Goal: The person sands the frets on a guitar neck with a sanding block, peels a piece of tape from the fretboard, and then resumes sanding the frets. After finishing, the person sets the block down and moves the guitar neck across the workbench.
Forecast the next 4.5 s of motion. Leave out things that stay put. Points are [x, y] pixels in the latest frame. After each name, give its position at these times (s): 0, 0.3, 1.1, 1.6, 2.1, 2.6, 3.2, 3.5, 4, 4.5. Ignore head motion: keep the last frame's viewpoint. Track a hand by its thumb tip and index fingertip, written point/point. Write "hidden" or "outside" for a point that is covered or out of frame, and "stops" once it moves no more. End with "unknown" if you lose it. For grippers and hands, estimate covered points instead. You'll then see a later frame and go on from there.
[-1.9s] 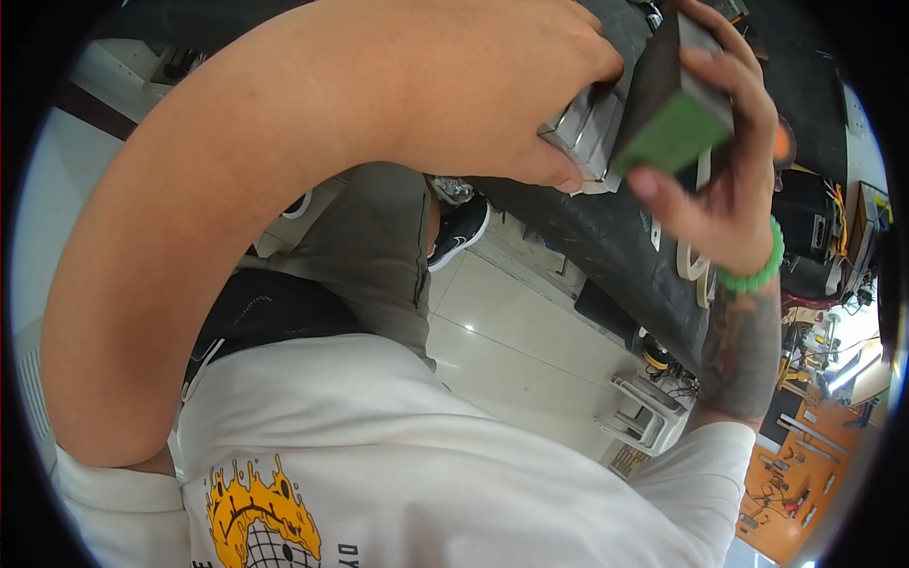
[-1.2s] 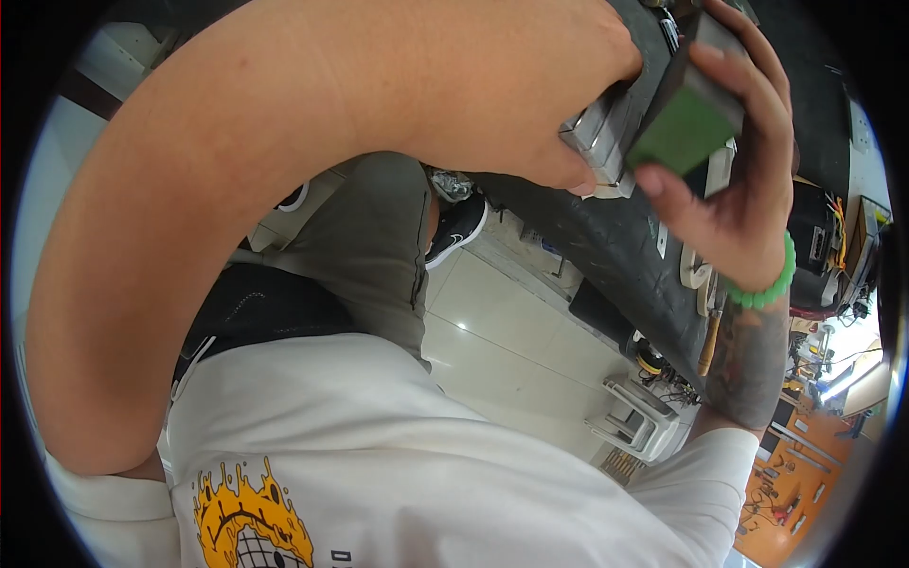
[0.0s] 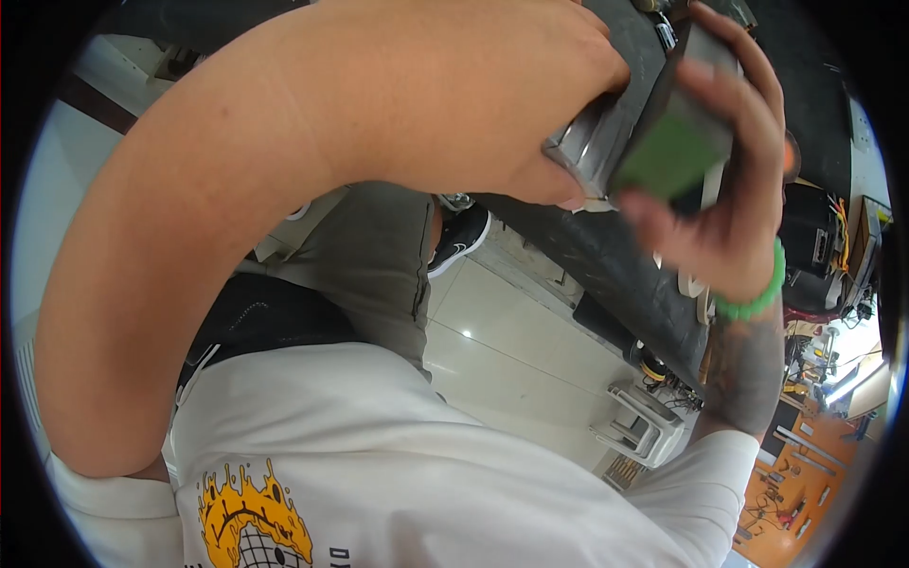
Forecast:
green-ended sanding block: [676, 116] [668, 144] [697, 102] [671, 106] [662, 122] [666, 142] [663, 136] [670, 113] [693, 112] [667, 156]
guitar neck with taped fretboard: [588, 149] [588, 143] [607, 149] [597, 161] [584, 165] [585, 164] [588, 157] [589, 160] [591, 156] [581, 150]
left hand: [563, 162]/[569, 81] [562, 164]/[571, 82] [582, 159]/[585, 77] [576, 154]/[576, 72] [558, 149]/[552, 70] [557, 154]/[545, 83] [556, 154]/[557, 85] [564, 165]/[562, 94] [555, 164]/[556, 82] [549, 169]/[570, 82]
right hand: [621, 191]/[690, 82] [570, 214]/[664, 100] [641, 181]/[729, 36] [617, 198]/[678, 43] [611, 193]/[672, 28] [611, 176]/[693, 27] [590, 238]/[690, 66] [606, 199]/[697, 40] [653, 174]/[748, 62] [601, 233]/[736, 95]

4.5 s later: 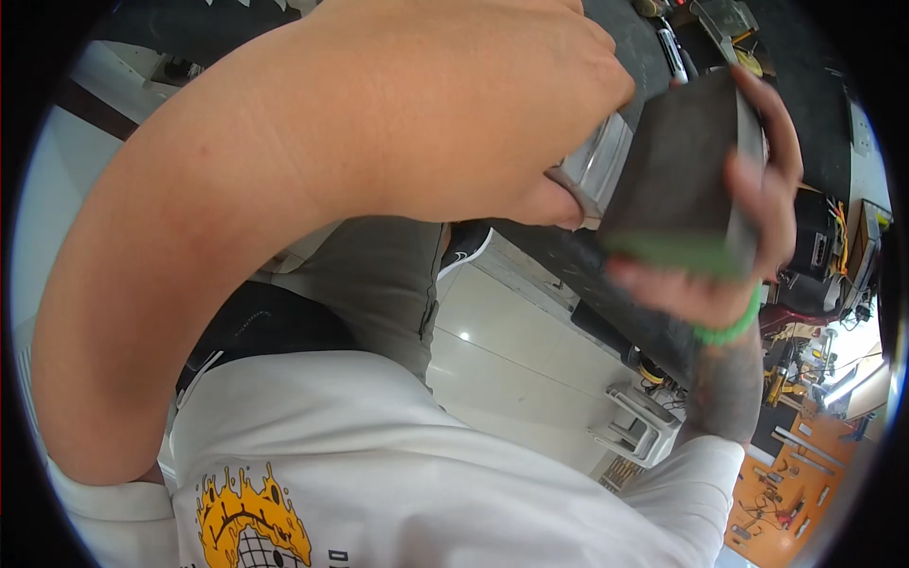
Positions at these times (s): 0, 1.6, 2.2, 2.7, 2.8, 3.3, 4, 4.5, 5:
green-ended sanding block: [682, 177] [698, 166] [669, 221] [770, 195] [749, 223] [708, 171] [716, 117] [723, 204] [668, 216]
guitar neck with taped fretboard: [594, 168] outside outside outside outside outside outside outside outside
left hand: [560, 186]/[584, 95] [594, 213]/[617, 99] [534, 173]/[609, 86] [550, 179]/[625, 95] [547, 181]/[626, 97] [545, 181]/[614, 92] [560, 195]/[622, 100] [512, 234]/[595, 116] [537, 228]/[581, 116]
right hand: [610, 251]/[756, 120] [614, 209]/[743, 111] [616, 203]/[731, 114] [695, 270]/[804, 164] [641, 329]/[801, 194] [617, 225]/[740, 77] [657, 167]/[742, 74] [625, 263]/[764, 158] [596, 246]/[696, 176]

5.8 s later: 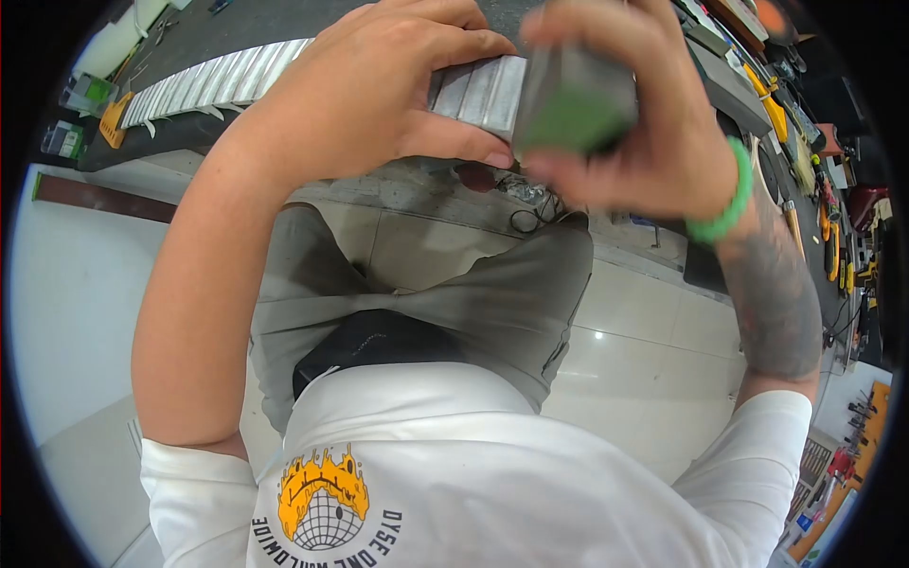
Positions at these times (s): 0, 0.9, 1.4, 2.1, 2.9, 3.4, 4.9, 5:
green-ended sanding block: [575, 92] [560, 138] [583, 15] [568, 113] [575, 55] [577, 58] [587, 71] [582, 96]
guitar neck with taped fretboard: [267, 71] [278, 66] [283, 61] [288, 62] [276, 67] stops
left hand: [497, 165]/[507, 56] [480, 149]/[493, 49] [489, 161]/[498, 54] [492, 162]/[499, 71] [478, 149]/[501, 68] [473, 149]/[483, 71] [511, 183]/[520, 65] [498, 153]/[501, 50]
right hand: [553, 149]/[522, 47] [506, 174]/[501, 155] [577, 31]/outside [540, 92]/[516, 26] [504, 44]/outside [536, 117]/[525, 76] [552, 128]/[531, 59] [557, 141]/[519, 79]

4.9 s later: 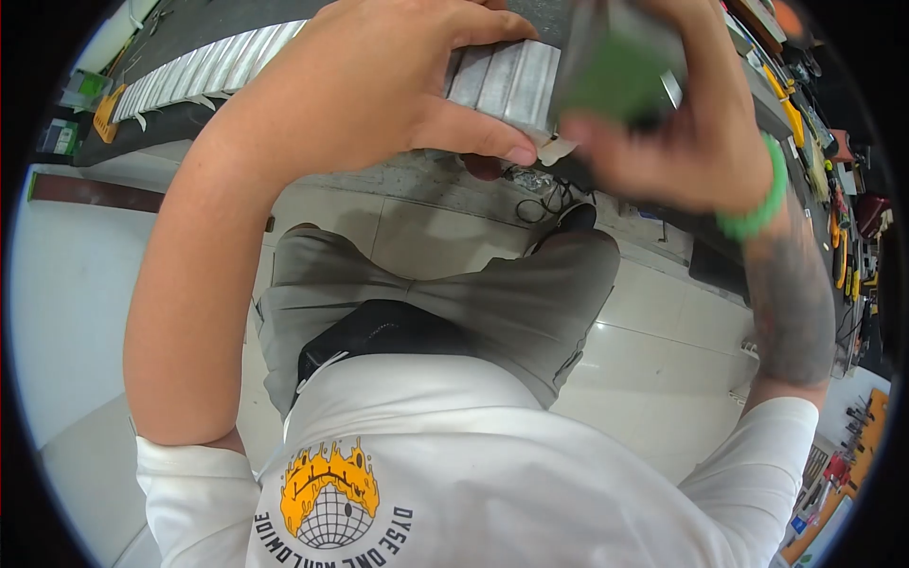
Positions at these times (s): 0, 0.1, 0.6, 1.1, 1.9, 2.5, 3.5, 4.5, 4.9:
green-ended sanding block: [616, 64] [610, 90] [591, 129] [631, 1] outside outside outside stops
blue-ended sanding block: [761, 84] [761, 84] [761, 84] hidden hidden hidden [741, 72] [754, 54] [700, 58]
guitar neck with taped fretboard: [263, 54] [261, 52] [257, 57] [258, 55] [261, 55] [275, 47] hidden [306, 23] [295, 31]
left hand: [534, 184]/[545, 53] [518, 149]/[522, 35] [517, 159]/[516, 47] [527, 161]/[517, 38] [532, 168]/[516, 44] [516, 154]/[528, 32] unknown
right hand: [578, 123]/[563, 46] [581, 138]/[550, 69] [530, 213]/[522, 106] [598, 50]/outside [593, 40]/outside [591, 29]/outside [724, 80]/[743, 46] [661, 95]/outside [685, 96]/outside

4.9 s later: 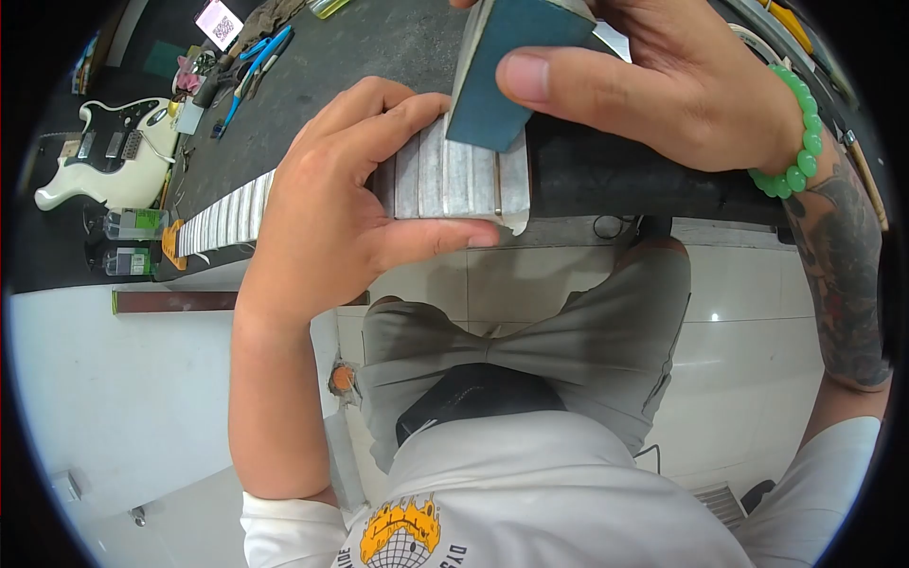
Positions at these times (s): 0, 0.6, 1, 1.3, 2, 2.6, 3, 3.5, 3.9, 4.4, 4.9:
blue-ended sanding block: [511, 68] [505, 54] [504, 28] [606, 36] outside [488, 33] [499, 208] [516, 224] [493, 70] [518, 49] [526, 36]
guitar neck with taped fretboard: [260, 207] [257, 207] [257, 204] [256, 205] [259, 204] [260, 213] [256, 218] [263, 215] [261, 218] [252, 228] [251, 227]
left hand: [472, 241]/[437, 111] [471, 244]/[432, 119] [477, 244]/[442, 112] [474, 248]/[439, 115] [479, 241]/[437, 115] [475, 244]/[443, 121] [467, 241]/[425, 114] [478, 235]/[437, 110] [476, 233]/[443, 120] [485, 265]/[441, 127] [484, 258]/[442, 122]
right hand: [549, 120]/outside [517, 104]/outside [516, 38]/outside [610, 74]/outside [531, 113]/outside [489, 148]/outside [509, 233]/[372, 18] [530, 246]/[360, 55] [531, 186]/[435, 1] [513, 134]/outside [542, 98]/outside

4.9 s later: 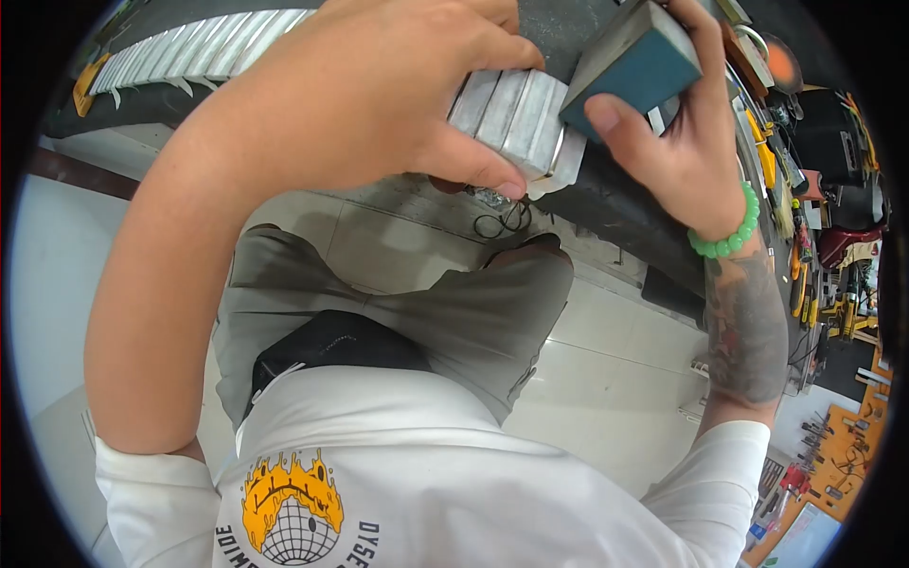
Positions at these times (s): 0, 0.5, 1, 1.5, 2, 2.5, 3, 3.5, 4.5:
blue-ended sanding block: [631, 67] [630, 94] [630, 116] [609, 167] [633, 46] [655, 49] [626, 64] [611, 160] [670, 55]
guitar neck with taped fretboard: [256, 43] [262, 39] [264, 36] [271, 33] [272, 30] [278, 31] [282, 28] [279, 29] [291, 28]
left hand: [516, 200]/[533, 71] [521, 200]/[529, 67] [516, 191]/[532, 66] [521, 177]/[538, 60] [521, 190]/[540, 60] [498, 186]/[519, 66] [478, 167]/[535, 57] [474, 164]/[515, 52] [490, 190]/[524, 66]
right hand: [626, 114]/outside [573, 120]/outside [565, 154]/outside [539, 262]/[616, 76] [612, 50]/outside [617, 65]/outside [584, 101]/[626, 0] [572, 105]/outside [647, 88]/outside

